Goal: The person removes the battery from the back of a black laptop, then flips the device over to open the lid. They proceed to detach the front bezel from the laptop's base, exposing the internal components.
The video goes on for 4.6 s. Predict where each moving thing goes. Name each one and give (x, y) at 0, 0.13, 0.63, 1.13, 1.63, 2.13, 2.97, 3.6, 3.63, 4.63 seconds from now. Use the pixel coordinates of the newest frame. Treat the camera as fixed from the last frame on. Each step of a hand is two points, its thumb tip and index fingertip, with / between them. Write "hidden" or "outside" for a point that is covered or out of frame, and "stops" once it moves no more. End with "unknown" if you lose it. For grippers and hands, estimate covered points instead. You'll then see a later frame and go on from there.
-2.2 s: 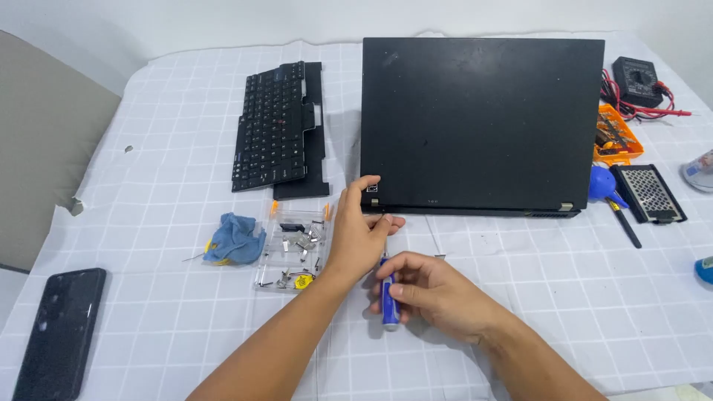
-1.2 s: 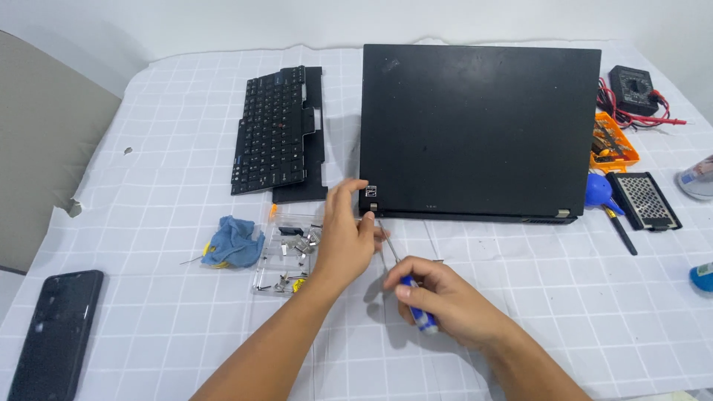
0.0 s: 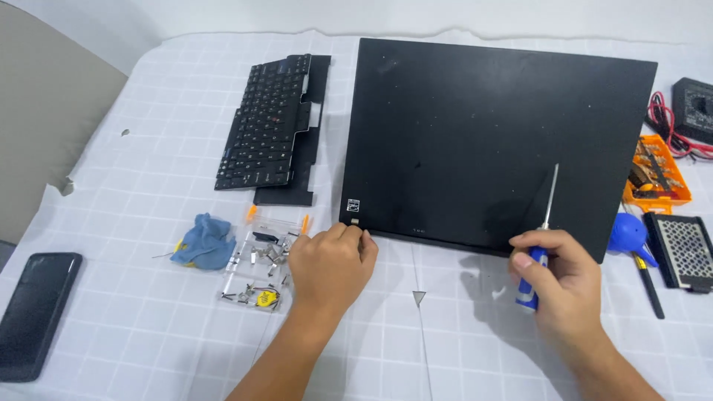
black laptop: (492, 145) (492, 145) (492, 145) (492, 145) (492, 145) (492, 145) (492, 145) (492, 145) (492, 145) (470, 155)
blue-handled screwdriver: (539, 252) (536, 256) (537, 268) (529, 266) (526, 268) (522, 272) (504, 275) (688, 314) (703, 325) (697, 384)
left hand: (359, 232)/(354, 254) (367, 234)/(355, 241) (371, 236)/(356, 239) (363, 242)/(362, 243) (345, 240)/(353, 260) (356, 249)/(359, 261) (262, 288)/(268, 270) (331, 235)/(301, 182) (342, 233)/(309, 179) (369, 245)/(339, 195)
right hand: (517, 258)/(517, 246) (513, 260)/(511, 250) (513, 264)/(510, 253) (509, 262)/(504, 251) (508, 263)/(505, 252) (507, 263)/(503, 252) (504, 263)/(503, 254) (656, 294)/(702, 272) (672, 303)/outside (575, 277)/(632, 242)

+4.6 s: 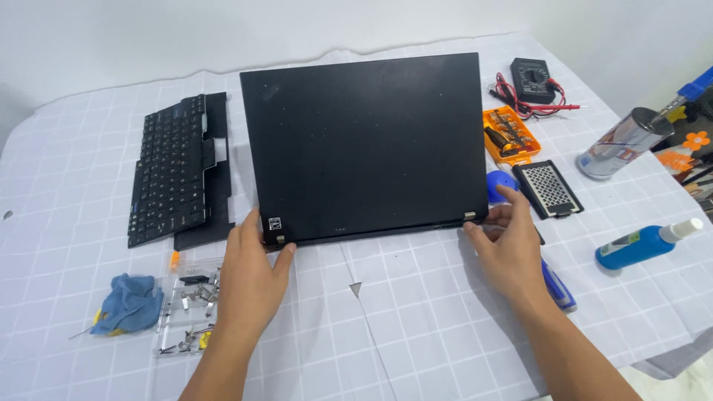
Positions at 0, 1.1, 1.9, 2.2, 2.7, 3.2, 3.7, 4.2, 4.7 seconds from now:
black laptop: (368, 150) (369, 148) (382, 127) (378, 123) (382, 124) (377, 127) (369, 116) stops
black laptop battery: hidden hidden hidden (379, 213) (400, 194) (382, 162) (352, 65) (354, 63) (355, 76)
left hand: (295, 250)/(256, 212) (257, 195)/(256, 188) (273, 176)/(273, 177) (268, 165)/(281, 167) (247, 172)/(273, 170) (198, 161)/(278, 172) (230, 124)/(225, 108) (260, 121)/(227, 111) (276, 149)/(195, 51)
right hand: (470, 227)/(501, 188) (464, 204)/(465, 181) (478, 178)/(476, 173) (488, 169)/(490, 156) (535, 149)/(538, 133) (499, 146)/(533, 100) (475, 66)/(491, 24) (476, 68)/(493, 28) (474, 92)/(502, 36)

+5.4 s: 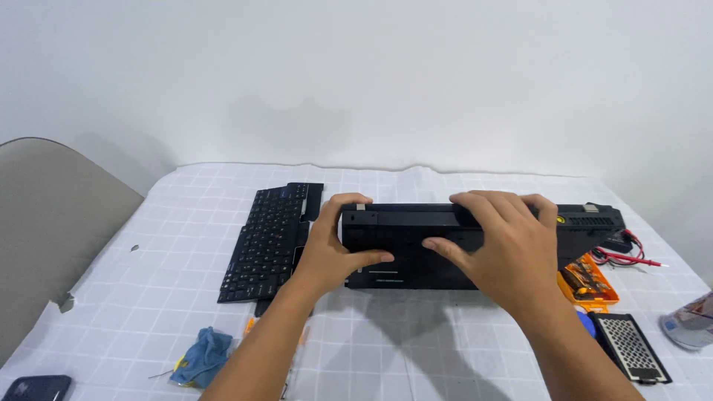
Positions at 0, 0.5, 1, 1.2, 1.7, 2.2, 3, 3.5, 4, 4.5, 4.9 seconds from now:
black laptop: (468, 245) (466, 246) (467, 241) (466, 242) (474, 263) (471, 330) (449, 341) (464, 354) (449, 360) (458, 366) (458, 366)
black laptop battery: (446, 219) (445, 226) (457, 222) (461, 221) (463, 325) hidden hidden hidden hidden hidden hidden
left hand: (392, 256)/(369, 205) (384, 238)/(359, 214) (388, 256)/(361, 197) (385, 255)/(367, 203) (361, 349)/(345, 245) (353, 369)/(349, 342) (334, 378)/(346, 365) (350, 291)/(344, 251) (355, 300)/(357, 273) (378, 345)/(374, 311) outside/(347, 394)
right hand: (425, 238)/(456, 201) (440, 239)/(455, 206) (461, 240)/(489, 213) (458, 253)/(488, 194) (492, 307)/(488, 274) outside/(456, 373) outside/(460, 393) (570, 274)/(572, 256) (529, 288)/(531, 275) (535, 314)/(540, 294) outside

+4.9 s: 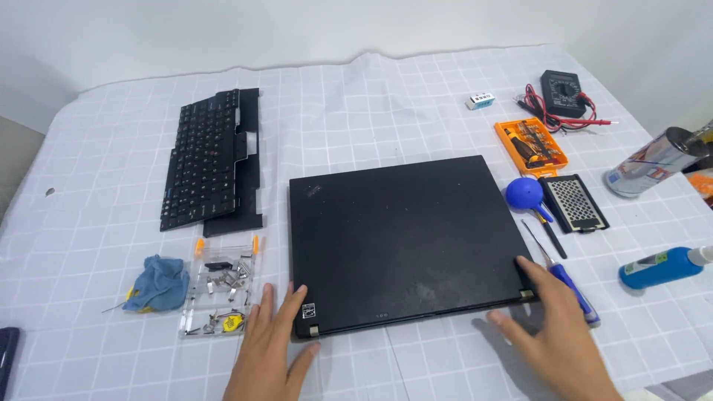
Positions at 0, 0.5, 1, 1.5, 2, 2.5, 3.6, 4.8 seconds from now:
black laptop: (403, 243) (412, 227) (434, 219) (426, 211) (424, 188) (418, 182) (410, 169) (410, 163)
black laptop battery: hidden (420, 285) (423, 239) (414, 215) (403, 190) (398, 183) (398, 136) (373, 130)
left hand: (315, 341)/(304, 288) (322, 321)/(280, 261) (293, 264)/(257, 223) (274, 247)/(241, 201) (264, 220)/(236, 178) (260, 215)/(237, 175) (292, 191)/(239, 138) (268, 170)/(309, 125)
right hand: (493, 315)/(520, 259) (523, 266)/(565, 230) (541, 237)/(614, 181) (540, 208)/(615, 156) (471, 192)/(462, 167) (456, 187)/(447, 158) (424, 165)/(460, 115) (371, 159)/(398, 131)

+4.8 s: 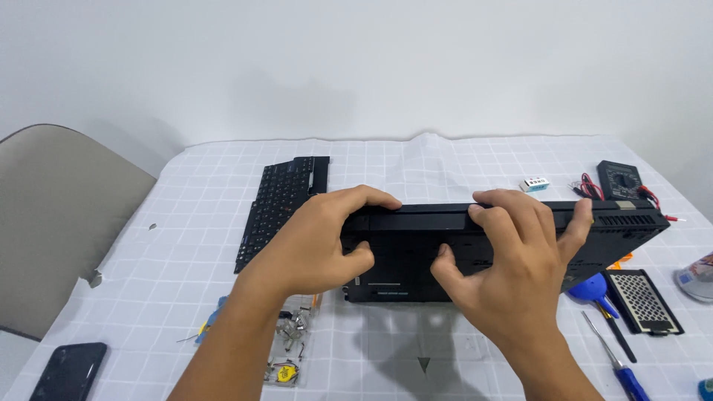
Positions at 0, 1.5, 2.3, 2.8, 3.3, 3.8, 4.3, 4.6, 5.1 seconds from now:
black laptop: (479, 251) (511, 267) (486, 261) (496, 257) (498, 259) (497, 261) (480, 255) stops
black laptop battery: (451, 222) (429, 225) (490, 227) (494, 222) (493, 220) (494, 224) (453, 224) (436, 218) (436, 219)
left hand: (361, 246)/(397, 212) (416, 244)/(405, 213) (435, 251)/(415, 224) (437, 245)/(424, 216) (441, 243)/(424, 213) (442, 246)/(425, 215) (389, 260)/(392, 218) (392, 249)/(386, 215) (407, 243)/(397, 206)
right hand: (445, 244)/(473, 225) (470, 241)/(455, 219) (579, 254)/(579, 207) (570, 243)/(576, 211) (565, 238)/(577, 215) (551, 248)/(576, 216) (479, 251)/(470, 216) (445, 238)/(453, 210) (441, 235)/(454, 210)

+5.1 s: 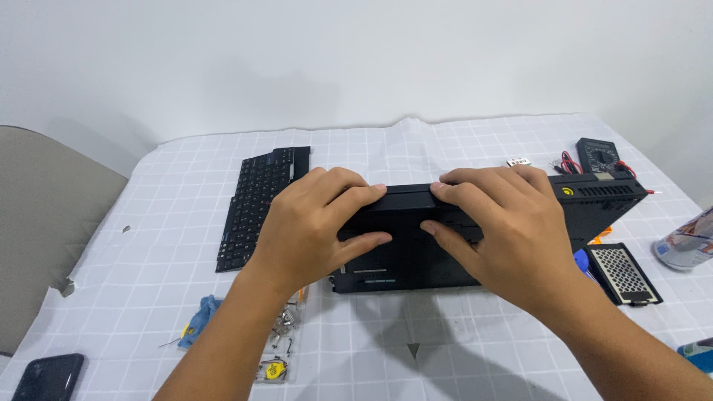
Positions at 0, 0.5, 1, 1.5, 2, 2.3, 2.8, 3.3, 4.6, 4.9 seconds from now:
black laptop: (462, 236) (455, 237) (453, 252) (463, 257) (452, 247) (455, 255) (456, 250) (461, 250) (448, 266) (454, 266)
black laptop battery: (421, 203) (418, 206) (424, 223) (429, 227) (430, 209) (427, 215) (428, 204) (457, 216) (420, 228) (484, 199)
left hand: (392, 229)/(379, 192) (375, 243)/(343, 186) (389, 263)/(343, 217) (391, 261)/(340, 228) (390, 243)/(346, 213) (389, 250)/(338, 222) (390, 240)/(342, 210) (391, 252)/(339, 217) (386, 262)/(339, 231) (386, 267)/(336, 235)
right hand: (426, 219)/(439, 193) (429, 223)/(441, 195) (447, 245)/(465, 220) (450, 239)/(456, 232) (421, 235)/(441, 196) (433, 243)/(444, 212) (437, 238)/(441, 192) (510, 250)/(518, 209) (414, 257)/(445, 222) (473, 209)/(495, 192)

